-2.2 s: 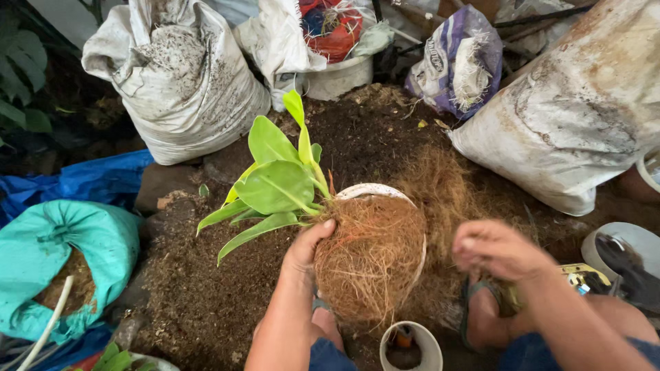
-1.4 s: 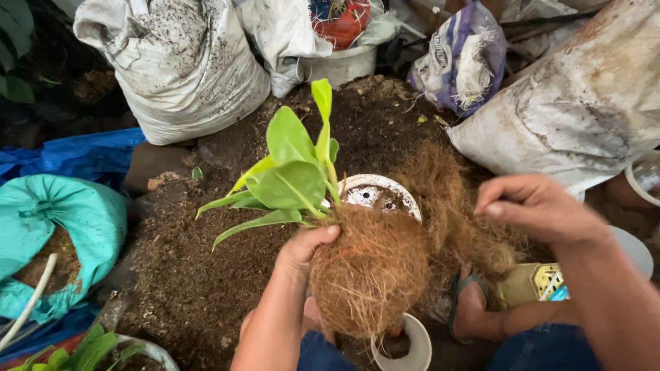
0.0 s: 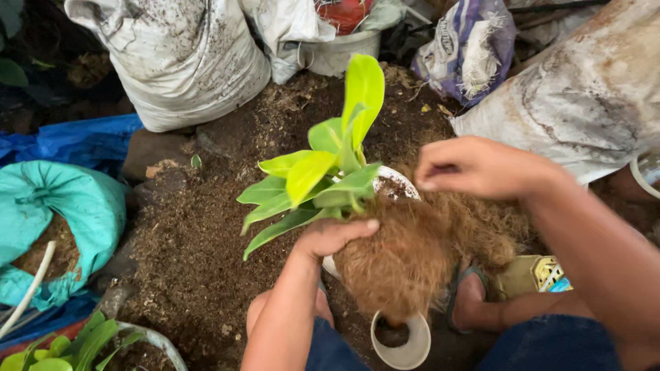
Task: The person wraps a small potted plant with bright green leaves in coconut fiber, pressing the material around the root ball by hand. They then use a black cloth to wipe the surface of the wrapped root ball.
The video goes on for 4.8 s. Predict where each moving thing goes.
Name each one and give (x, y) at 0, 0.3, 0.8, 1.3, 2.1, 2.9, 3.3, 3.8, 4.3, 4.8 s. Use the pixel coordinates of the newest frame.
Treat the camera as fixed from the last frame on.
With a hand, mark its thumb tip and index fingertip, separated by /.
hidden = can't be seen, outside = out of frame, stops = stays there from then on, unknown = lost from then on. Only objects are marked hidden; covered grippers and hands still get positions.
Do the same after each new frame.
green-leaved plant with coconut fiber root ball: (382, 242) (366, 231) (364, 222) (362, 201) (379, 241) (375, 234) (359, 199) (386, 242) (382, 237) (348, 206)
left hand: (375, 225)/(377, 202) (338, 214)/(358, 186) (353, 205)/(344, 179) (337, 184)/(345, 171) (357, 223)/(370, 192) (378, 217)/(368, 201) (339, 184)/(337, 169) (386, 229)/(373, 204) (361, 217)/(380, 193) (328, 187)/(333, 179)
right hand: (435, 189)/(431, 187) (388, 240)/(387, 241) (461, 239)/(460, 233) (376, 270)/(373, 268) (382, 202)/(379, 206) (406, 166)/(402, 168) (378, 283)/(373, 281) (426, 191)/(415, 187) (402, 243)/(400, 244) (422, 349)/(417, 347)

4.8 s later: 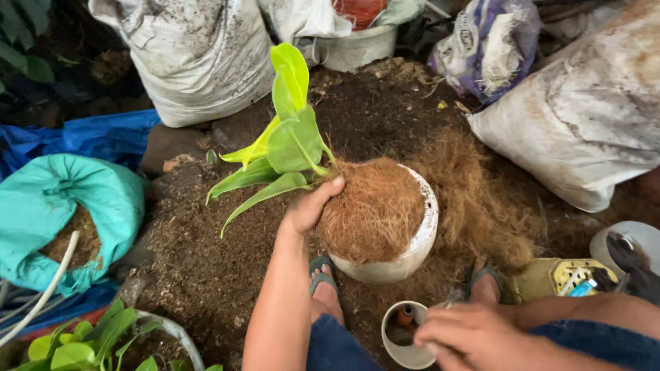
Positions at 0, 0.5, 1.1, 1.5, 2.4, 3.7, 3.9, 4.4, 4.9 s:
green-leaved plant with coconut fiber root ball: (359, 202) (387, 245) (378, 235) (379, 234) (386, 235) (372, 204) (372, 178) (399, 219) (376, 176)
left hand: (339, 182)/(344, 174) (360, 221)/(380, 183) (358, 211)/(364, 183) (351, 212)/(371, 182) (355, 217)/(378, 193) (333, 190)/(348, 170) (336, 171)/(337, 156) (386, 218)/(376, 186) (355, 176)/(333, 166)
right hand: (433, 348)/(427, 345) (397, 200)/(390, 200) (475, 244)/(463, 241) (385, 231)/(379, 229) (398, 198)/(388, 191) (392, 224)/(386, 219) (398, 294)/(395, 290) (444, 136)/(436, 134) (383, 279)/(377, 273)

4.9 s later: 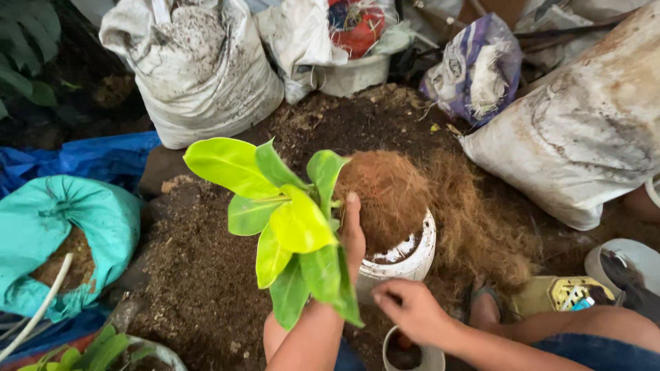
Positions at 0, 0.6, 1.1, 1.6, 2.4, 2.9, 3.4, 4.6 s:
green-leaved plant with coconut fiber root ball: (371, 198) (405, 222) (415, 246) (399, 236) (345, 203) (382, 246) (375, 252) (378, 233)
left hand: (351, 198)/(330, 188) (384, 241)/(367, 205) (393, 238)/(380, 197) (368, 223)/(376, 208) (308, 195)/(339, 180) (369, 227)/(370, 202) (357, 235)/(370, 204) (372, 219)/(366, 195)
right hand: (381, 298)/(375, 293) (438, 166)/(430, 163) (422, 224)/(408, 224) (468, 195)/(460, 196) (378, 311)/(373, 306) (468, 279)/(463, 274) (383, 254)/(378, 257) (402, 335)/(404, 335)

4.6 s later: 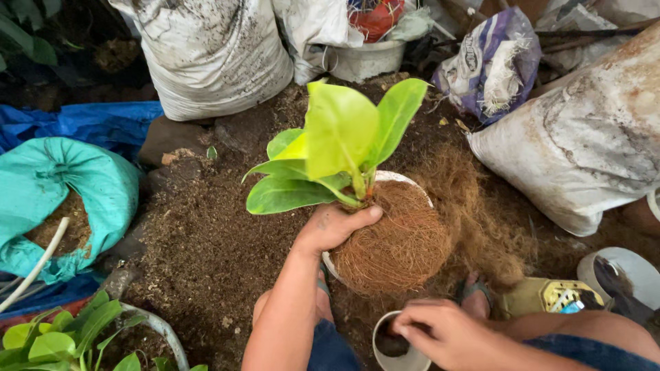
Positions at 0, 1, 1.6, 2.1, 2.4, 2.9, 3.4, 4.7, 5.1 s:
green-leaved plant with coconut fiber root ball: (384, 227) (387, 225) (394, 230) (403, 239) (405, 257) (379, 231) (393, 274) (416, 268) (421, 288)
left hand: (379, 213)/(373, 187) (387, 208)/(373, 183) (379, 210)/(382, 188) (404, 221)/(392, 193) (400, 249)/(400, 218) (365, 211)/(371, 191) (375, 248)/(394, 213) (407, 239)/(404, 241) (414, 266)/(422, 244)
right hand: (401, 332)/(403, 332) (423, 294)/(420, 292) (388, 262)/(380, 259) (427, 207)/(417, 198) (414, 181)/(406, 174) (435, 333)/(435, 332) (388, 211)/(381, 211) (448, 226)/(439, 224) (454, 226)/(447, 223)

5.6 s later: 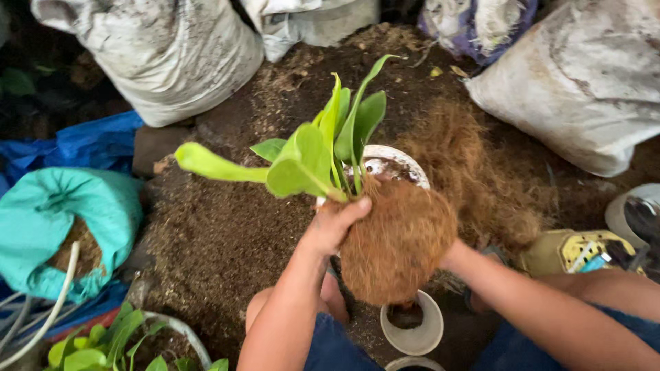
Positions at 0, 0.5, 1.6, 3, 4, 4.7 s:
green-leaved plant with coconut fiber root ball: (386, 232) (371, 211) (360, 200) (399, 267) (377, 187) (403, 190)
left hand: (368, 206)/(376, 183) (367, 185)/(362, 176) (338, 175)/(345, 153) (396, 236)/(397, 202) (360, 168)/(353, 165) (336, 169)/(360, 162)
right hand: (404, 229)/(393, 216) (425, 268)/(421, 270) (401, 334)/(400, 327) (443, 227)/(435, 223) (431, 206)/(404, 195) (472, 158)/(432, 155)

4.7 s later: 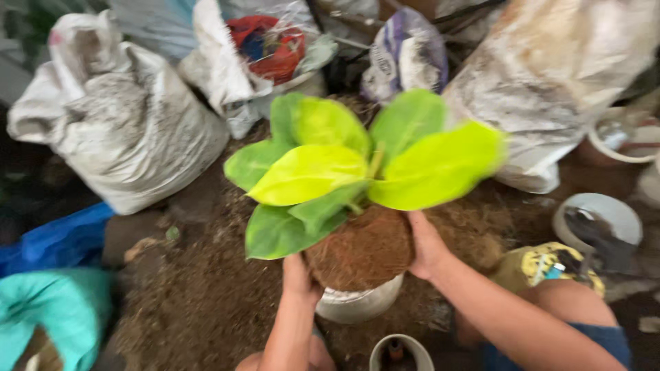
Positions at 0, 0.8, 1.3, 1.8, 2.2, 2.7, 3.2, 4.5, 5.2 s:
green-leaved plant with coconut fiber root ball: (359, 237) (357, 243) (360, 213) (350, 209) (354, 211) (358, 239) (364, 244) (358, 205) (343, 245)
left hand: (296, 231)/(318, 219) (298, 218)/(319, 200) (264, 212)/(296, 193) (283, 228)/(309, 206) (293, 228)/(321, 209) (293, 214)/(327, 209) (293, 209)/(325, 194) (293, 236)/(310, 214) (303, 221)/(334, 203)
right hand: (405, 198)/(377, 201) (395, 192)/(366, 195) (402, 185)/(374, 185) (374, 197)/(378, 153) (391, 180)/(360, 176) (381, 189)/(355, 191) (381, 200)/(360, 200) (398, 193)/(374, 185) (408, 165)/(379, 162)

